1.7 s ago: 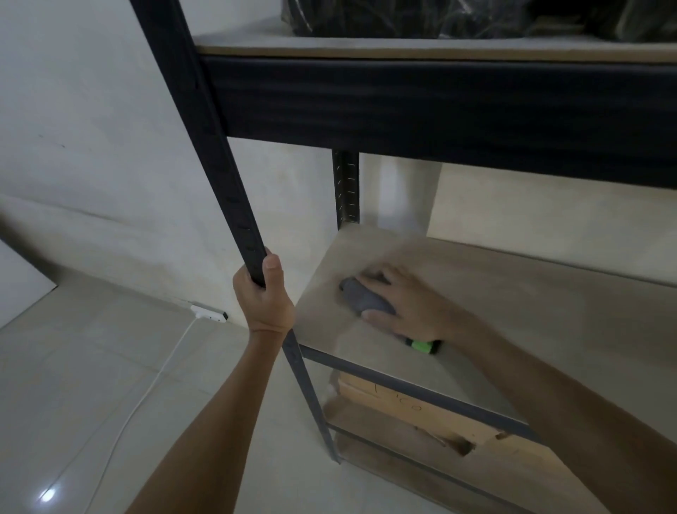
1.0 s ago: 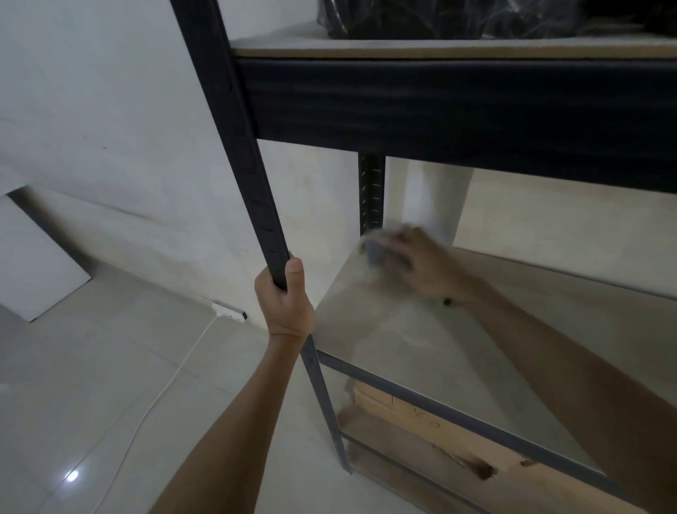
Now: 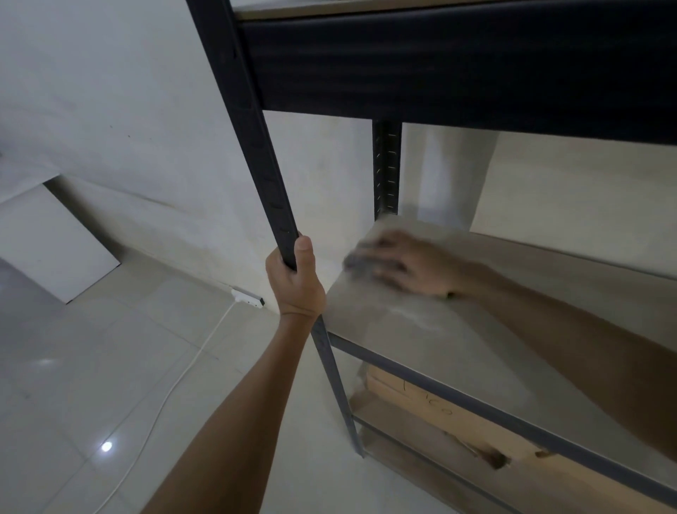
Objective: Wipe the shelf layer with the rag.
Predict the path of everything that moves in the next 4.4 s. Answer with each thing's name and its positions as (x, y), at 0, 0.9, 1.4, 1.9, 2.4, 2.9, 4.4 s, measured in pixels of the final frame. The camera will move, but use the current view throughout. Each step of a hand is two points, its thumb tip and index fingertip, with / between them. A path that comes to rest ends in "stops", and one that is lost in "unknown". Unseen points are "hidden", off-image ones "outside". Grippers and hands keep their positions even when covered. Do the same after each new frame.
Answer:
gray and green rag: (365, 264) (394, 279) (523, 264) (512, 282) (547, 267) (439, 293) (351, 296)
right hand: (378, 269)/(357, 247) (394, 290)/(387, 260) (522, 273)/(511, 251) (501, 292)/(498, 273) (547, 275)/(558, 252) (460, 294)/(445, 276) (353, 305)/(331, 287)

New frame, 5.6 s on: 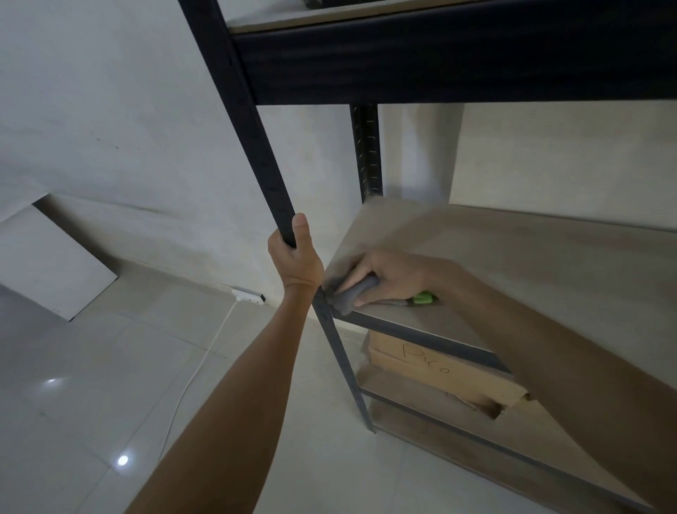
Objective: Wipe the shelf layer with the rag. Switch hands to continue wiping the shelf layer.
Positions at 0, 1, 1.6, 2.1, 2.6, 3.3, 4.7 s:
gray and green rag: (354, 293) (420, 223) (467, 209) (387, 333) (413, 213) (378, 207) (500, 383)
left hand: (294, 203)/(299, 244) (298, 205)/(298, 245) (296, 204)/(302, 244) (295, 203)/(301, 243) (297, 207)/(303, 244) (300, 213)/(302, 245) (457, 374)/(481, 335)
right hand: (357, 302)/(337, 294) (423, 223)/(422, 205) (472, 210)/(470, 193) (391, 348)/(371, 314) (417, 217)/(417, 203) (379, 215)/(373, 197) (551, 379)/(544, 367)

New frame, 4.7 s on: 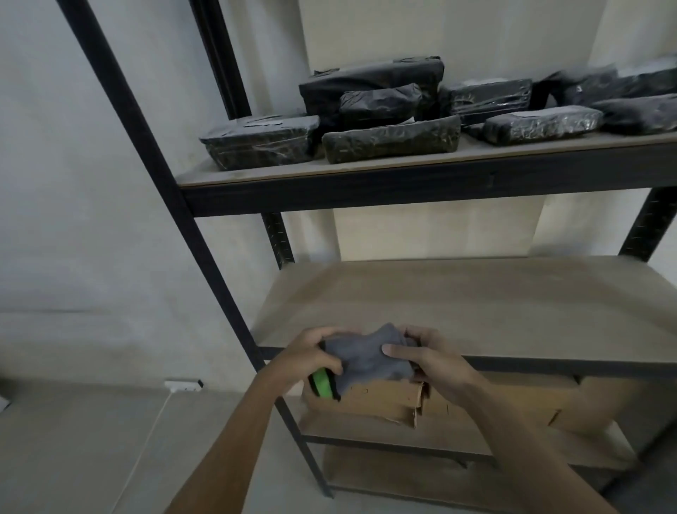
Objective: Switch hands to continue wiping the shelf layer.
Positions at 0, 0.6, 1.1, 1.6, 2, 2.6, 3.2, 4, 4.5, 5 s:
gray and green rag: (363, 358) (312, 261) (343, 268) (377, 265) (392, 262) (410, 267) (409, 273) (449, 331) (440, 318) (431, 278)
left hand: (340, 361)/(351, 334) (317, 269)/(310, 265) (345, 281)/(339, 264) (382, 277)/(376, 269) (382, 269)/(382, 258) (407, 277)/(406, 263) (406, 286)/(404, 269) (436, 341)/(444, 321) (429, 328)/(429, 308) (424, 287)/(419, 270)
right hand: (382, 344)/(384, 342) (410, 320)/(405, 303) (529, 323)/(528, 303) (530, 324)/(528, 301) (531, 325)/(528, 299) (531, 325)/(528, 300) (531, 326)/(528, 302) (533, 324)/(529, 302) (532, 325)/(528, 303) (564, 323)/(557, 300)

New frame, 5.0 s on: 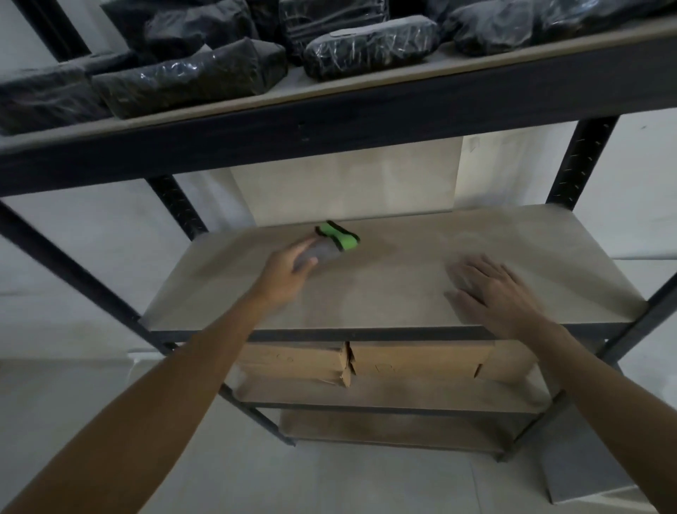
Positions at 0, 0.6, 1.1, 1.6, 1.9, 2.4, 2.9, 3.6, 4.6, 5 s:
gray and green rag: (325, 246) (367, 251) (372, 232) (375, 225) (402, 271) (388, 233) (433, 336) (407, 257) (434, 220) (488, 274)
left hand: (314, 257)/(313, 238) (358, 265)/(360, 245) (366, 244)/(364, 227) (368, 240)/(368, 221) (393, 283)/(399, 260) (384, 246)/(384, 231) (416, 342)/(433, 319) (399, 269)/(394, 249) (435, 234)/(425, 216) (469, 278)/(476, 255)
right hand: (455, 288)/(461, 261) (490, 289)/(493, 259) (490, 289)/(493, 260) (490, 287)/(494, 258) (489, 288)/(493, 259) (490, 288)/(494, 260) (490, 288)/(494, 263) outside outside outside

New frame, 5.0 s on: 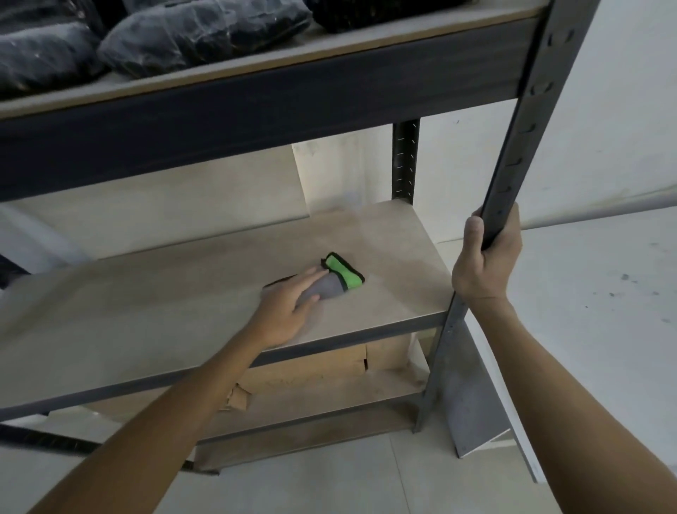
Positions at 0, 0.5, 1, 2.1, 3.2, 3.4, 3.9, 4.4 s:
gray and green rag: (330, 282) (296, 229) (321, 241) (341, 275) (381, 204) (391, 210) (411, 231) (419, 245)
left hand: (312, 290)/(319, 264) (294, 245)/(290, 220) (308, 251)/(309, 228) (330, 292)/(337, 265) (367, 216)/(375, 199) (380, 226)/(390, 210) (392, 234)/(407, 218) (401, 237)/(420, 221)
right hand: (476, 211)/(474, 221) (504, 205)/(475, 219) (501, 204)/(473, 227) (504, 206)/(477, 223) stops

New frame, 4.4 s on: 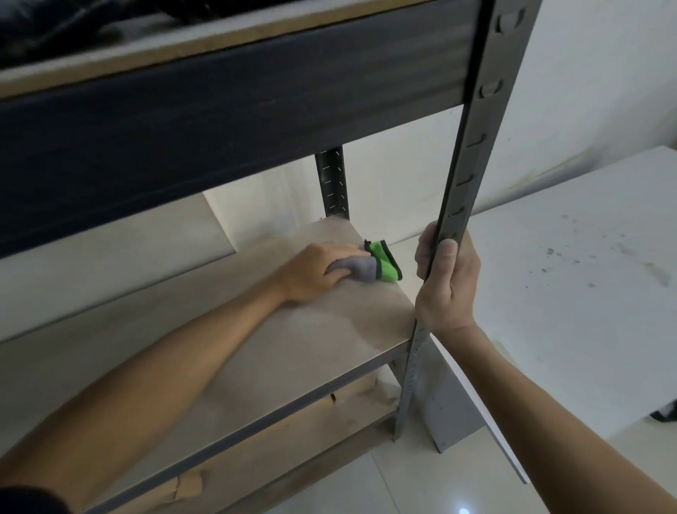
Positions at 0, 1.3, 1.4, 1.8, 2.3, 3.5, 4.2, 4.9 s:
gray and green rag: (366, 266) (368, 277) (362, 247) (380, 312) (366, 312) (319, 278) (286, 259) (389, 330)
left hand: (345, 261)/(362, 239) (347, 286)/(365, 265) (346, 267)/(359, 243) (361, 322)/(383, 300) (349, 325)/(362, 293) (309, 300)/(312, 267) (272, 279)/(270, 255) (372, 343)/(383, 308)

